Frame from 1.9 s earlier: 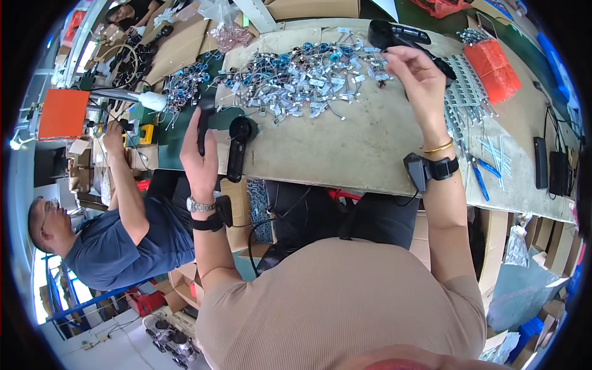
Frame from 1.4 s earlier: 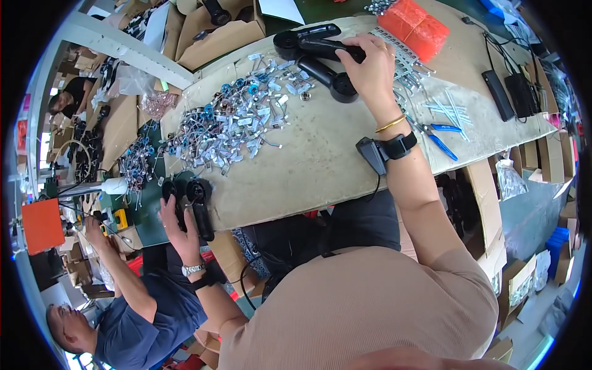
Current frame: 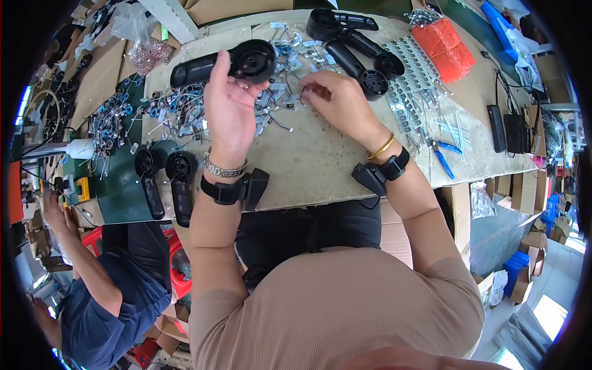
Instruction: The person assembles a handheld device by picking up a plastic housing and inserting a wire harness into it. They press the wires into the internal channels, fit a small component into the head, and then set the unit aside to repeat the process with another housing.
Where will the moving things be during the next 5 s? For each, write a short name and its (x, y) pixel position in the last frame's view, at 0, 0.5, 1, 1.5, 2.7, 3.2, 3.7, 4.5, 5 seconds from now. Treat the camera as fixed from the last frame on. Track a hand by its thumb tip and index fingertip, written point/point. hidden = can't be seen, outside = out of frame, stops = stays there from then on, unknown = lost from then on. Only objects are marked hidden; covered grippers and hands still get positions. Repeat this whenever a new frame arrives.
black plastic fan housing: (225, 67) (289, 76) (287, 71) (270, 66) (269, 65) (262, 66) (278, 63) (267, 65) (266, 64)
wire harness with small board: (298, 92) (314, 73) (306, 69) (331, 59) (321, 65) (340, 50) (325, 58) (312, 67) (311, 71)
left hand: (216, 57)/(246, 52) (282, 67)/(297, 66) (282, 68)/(303, 71) (267, 64)/(279, 60) (283, 76)/(265, 66) (260, 58)/(272, 56) (262, 64)/(266, 39) (254, 59)/(259, 39) (264, 61)/(272, 45)
right hand: (307, 95)/(306, 82) (332, 77)/(322, 67) (315, 80)/(311, 65) (333, 67)/(331, 53) (328, 75)/(323, 62) (345, 60)/(339, 49) (337, 64)/(323, 53) (330, 76)/(330, 61) (327, 81)/(324, 69)

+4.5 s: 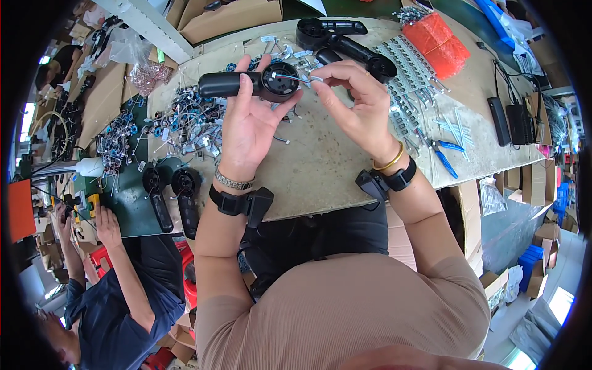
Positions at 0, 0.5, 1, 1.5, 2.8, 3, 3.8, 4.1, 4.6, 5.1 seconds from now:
black plastic fan housing: (252, 84) (251, 83) (253, 82) (255, 83) (255, 83) (258, 82) (255, 82) (255, 82) (255, 79) (263, 78)
wire harness with small board: (300, 79) (299, 84) (292, 83) (289, 89) (288, 93) (291, 92) (287, 94) (287, 94) (287, 90) (299, 87)
left hand: (244, 77)/(249, 56) (254, 78)/(262, 60) (255, 78)/(267, 67) (270, 87)/(265, 75) (270, 88)/(261, 77) (271, 88)/(262, 77) (274, 91)/(261, 79) (274, 90)/(261, 77) (273, 90)/(262, 74) (269, 85)/(268, 72)
right hand: (318, 86)/(316, 72) (315, 91)/(310, 81) (316, 94)/(306, 86) (314, 99)/(304, 92) (311, 106)/(302, 101) (312, 103)/(304, 96) (307, 105)/(299, 97) (307, 102)/(298, 91) (305, 101)/(296, 92) (312, 94)/(300, 83)

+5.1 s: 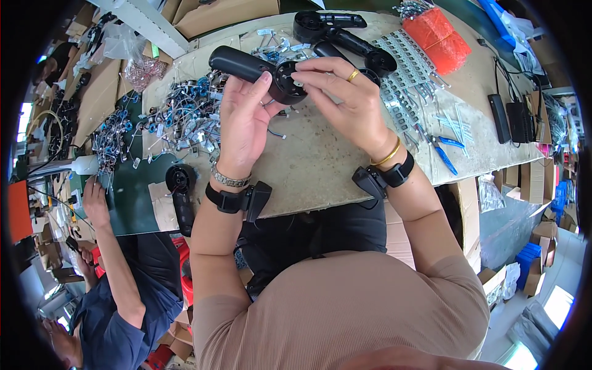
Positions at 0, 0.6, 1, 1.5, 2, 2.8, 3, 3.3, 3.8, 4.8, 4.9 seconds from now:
black plastic fan housing: (259, 71) (256, 72) (257, 73) (276, 51) (281, 82) (146, 184) (148, 180) (143, 184) (146, 194) stops
black plastic fan housing: (337, 57) (337, 57) (337, 57) (337, 57) (337, 57) (337, 57) (337, 57) (337, 57) (337, 57) (327, 95) (307, 139)
wire harness with small board: (296, 80) (297, 76) (290, 70) (298, 66) (303, 83) hidden hidden hidden hidden hidden hidden
left hand: (266, 79)/(264, 65) (264, 77)/(260, 67) (260, 78)/(258, 66) (284, 92)/(272, 60) (300, 109)/(302, 74) (156, 182)/(139, 177) (157, 178)/(142, 174) (146, 185)/(135, 181) outside (286, 145)/(284, 105) (294, 155)/(301, 115)
right hand: (309, 88)/(297, 76) (307, 88)/(303, 74) (297, 95)/(292, 70) (333, 56)/(317, 51) (321, 62)/(304, 74) (330, 55)/(312, 58) (339, 47)/(321, 49) (343, 48)/(325, 50) (375, 61)/(370, 56) (341, 130)/(344, 88) (323, 160)/(319, 116)

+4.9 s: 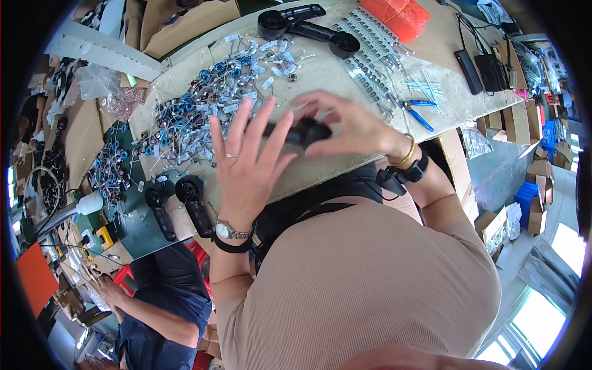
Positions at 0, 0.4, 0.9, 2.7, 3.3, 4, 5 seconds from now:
black plastic fan housing: (294, 132) (236, 147) (224, 168) (242, 144) (225, 147) (265, 148) (298, 135)
wire harness with small board: hidden hidden hidden (288, 142) (272, 142) (280, 155) hidden
small round metal motor component: (292, 78) (292, 77) (297, 105) stops
left hand: (286, 147)/(286, 114) (252, 150)/(239, 142) (244, 154)/(238, 143) (273, 148)/(250, 128) (255, 144)/(227, 128) (285, 160)/(263, 134) (288, 155)/(286, 115)
right hand: (311, 145)/(299, 108) (294, 87)/(291, 72) (303, 108)/(296, 98) (286, 128)/(282, 124) (288, 148)/(279, 129) (289, 156)/(276, 145) (325, 94)/(324, 89)

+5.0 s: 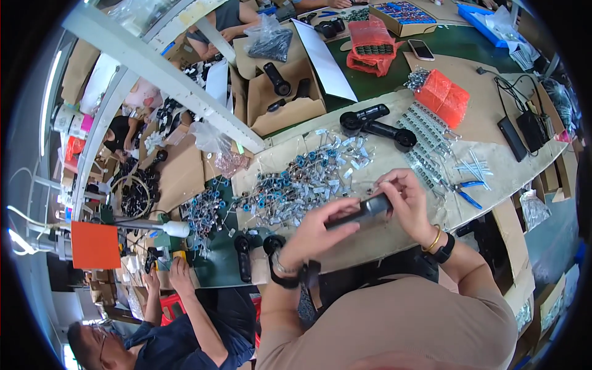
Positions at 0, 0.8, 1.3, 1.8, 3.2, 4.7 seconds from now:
black plastic fan housing: (361, 212) (366, 271) (356, 239) (346, 246) (343, 243) (344, 240)
wire harness with small board: hidden (385, 240) (378, 223) (386, 247) (372, 250) (374, 239)
left hand: (357, 229)/(358, 199) (362, 286)/(360, 250) (366, 246)/(368, 220) (357, 254)/(350, 224) (362, 252)/(353, 230) (362, 247)/(354, 225)
right hand: (386, 184)/(386, 180) (402, 240)/(403, 233) (397, 230)/(400, 222) (399, 251)/(403, 244) (384, 253)/(384, 253) (379, 244)/(377, 238)

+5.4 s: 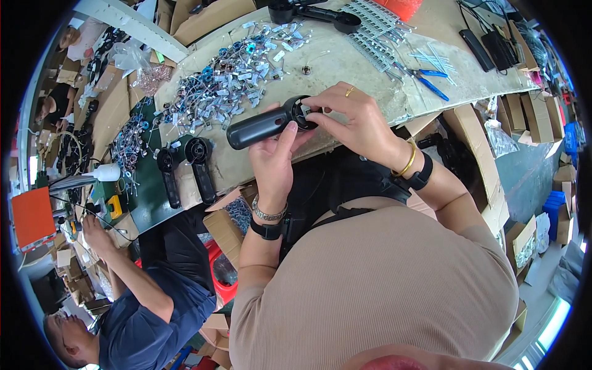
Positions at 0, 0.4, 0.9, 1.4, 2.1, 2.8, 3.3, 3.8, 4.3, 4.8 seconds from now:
black plastic fan housing: (272, 123) (276, 125) (275, 121) (292, 163) (297, 145) (304, 148) (306, 147) (305, 148) (312, 143) (318, 153)
wire harness with small board: (306, 110) (305, 111) (287, 99) (301, 153) (299, 139) (307, 132) (309, 133) (296, 141) (298, 147) (312, 154)
small round metal motor component: (306, 69) (306, 69) (306, 69) (306, 69) (311, 68) (301, 119) (304, 119) (304, 120) (313, 123) (324, 134)
left hand: (293, 125)/(279, 103) (292, 128)/(275, 104) (285, 127)/(286, 101) (298, 139)/(321, 150) (299, 127)/(300, 114) (310, 135)/(309, 114) (312, 137)/(312, 116) (313, 138)/(313, 117) (316, 139)/(311, 112) (323, 150)/(323, 122)
right hand: (317, 119)/(309, 102) (318, 118)/(309, 92) (328, 120)/(316, 104) (327, 139)/(312, 129) (309, 75)/(307, 63) (318, 122)/(306, 116) (319, 125)/(308, 118) (319, 125)/(306, 115) (317, 126)/(308, 107) (327, 139)/(317, 118)

